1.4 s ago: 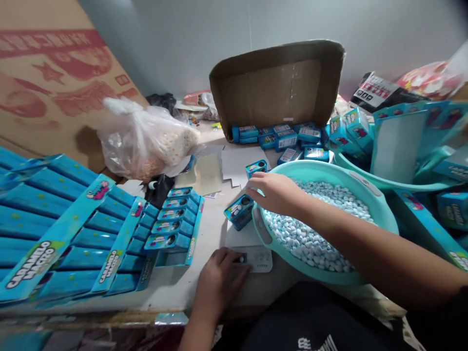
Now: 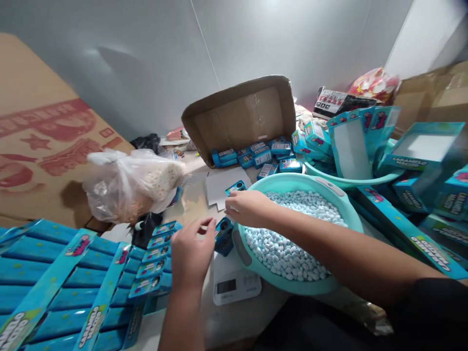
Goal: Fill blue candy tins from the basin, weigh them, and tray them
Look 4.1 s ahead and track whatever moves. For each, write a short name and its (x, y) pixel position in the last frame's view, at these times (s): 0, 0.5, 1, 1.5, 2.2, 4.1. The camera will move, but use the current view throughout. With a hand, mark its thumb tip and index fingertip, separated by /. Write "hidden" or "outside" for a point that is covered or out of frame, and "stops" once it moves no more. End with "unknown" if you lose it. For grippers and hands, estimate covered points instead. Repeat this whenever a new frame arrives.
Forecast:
blue candy tin: (224, 237) (224, 237) (224, 237) (224, 237) (223, 226) (199, 222)
left hand: (213, 221)/(213, 221) (187, 260)/(173, 249) (195, 254)/(195, 246) (216, 242)/(216, 238) (241, 244)/(234, 224) (226, 230)/(240, 219)
right hand: (227, 210)/(233, 213) (233, 211)/(238, 213) (234, 215)/(237, 213) (234, 215)/(238, 213) (239, 218)/(236, 212) (253, 209)/(236, 213)

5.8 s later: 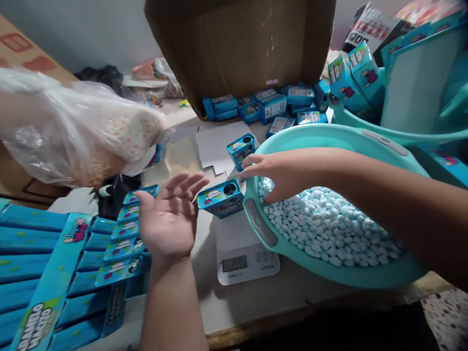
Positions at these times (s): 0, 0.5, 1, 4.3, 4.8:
blue candy tin: (221, 199) (224, 198) (99, 308) hidden (166, 319)
blue display tray of tins: (128, 240) (128, 240) (128, 240) hidden (173, 264)
left hand: (139, 182)/(190, 175) (232, 211)/(231, 182) (86, 337)/(107, 288) unknown

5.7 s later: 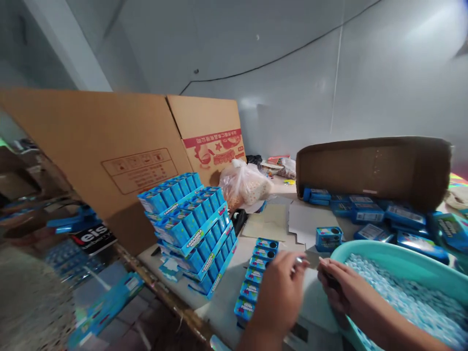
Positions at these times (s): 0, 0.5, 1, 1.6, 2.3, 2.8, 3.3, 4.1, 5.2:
bunch of dark blue lids: (329, 278) (344, 260) (343, 267) (332, 278) (326, 287) (327, 281) (331, 283) (329, 278) hidden
left hand: (301, 261)/(306, 257) (269, 239)/(271, 238) (273, 248)/(272, 244) (278, 252)/(275, 249) (325, 284)/(332, 279) (271, 246)/(267, 242) (271, 252)/(267, 238) (272, 255)/(268, 246) (287, 265)/(285, 261)
right hand: (315, 260)/(321, 273) (332, 241)/(336, 258) (331, 242)/(334, 254) (320, 253)/(319, 266) (327, 250)/(317, 276) (319, 258)/(312, 276) (319, 255)/(313, 275) (320, 252)/(313, 270) unknown

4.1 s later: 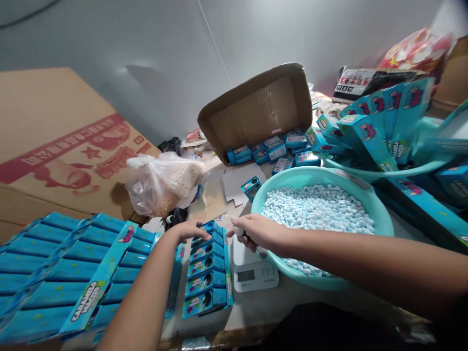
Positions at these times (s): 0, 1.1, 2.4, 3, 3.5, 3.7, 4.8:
left hand: (209, 237)/(209, 229) (211, 246)/(213, 241) (243, 244)/(235, 234) (203, 264)/(198, 273) (206, 259)/(195, 244) (208, 259)/(197, 242) (195, 273)/(195, 267)

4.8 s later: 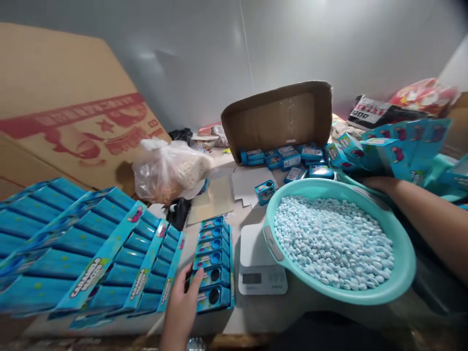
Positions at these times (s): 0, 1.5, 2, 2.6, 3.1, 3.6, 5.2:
dark blue lids, second handful: hidden hidden hidden (254, 247) (218, 257) hidden hidden

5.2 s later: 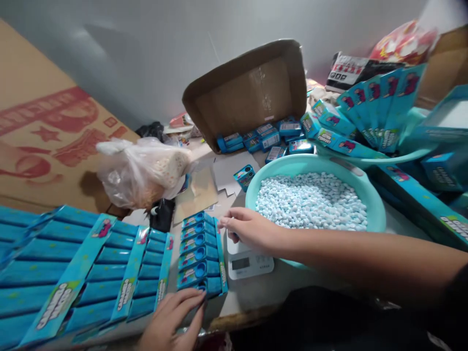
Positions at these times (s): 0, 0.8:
left hand: (200, 306)/(203, 299) (213, 300)/(205, 288)
right hand: (218, 220)/(222, 231) (217, 232)/(226, 243)

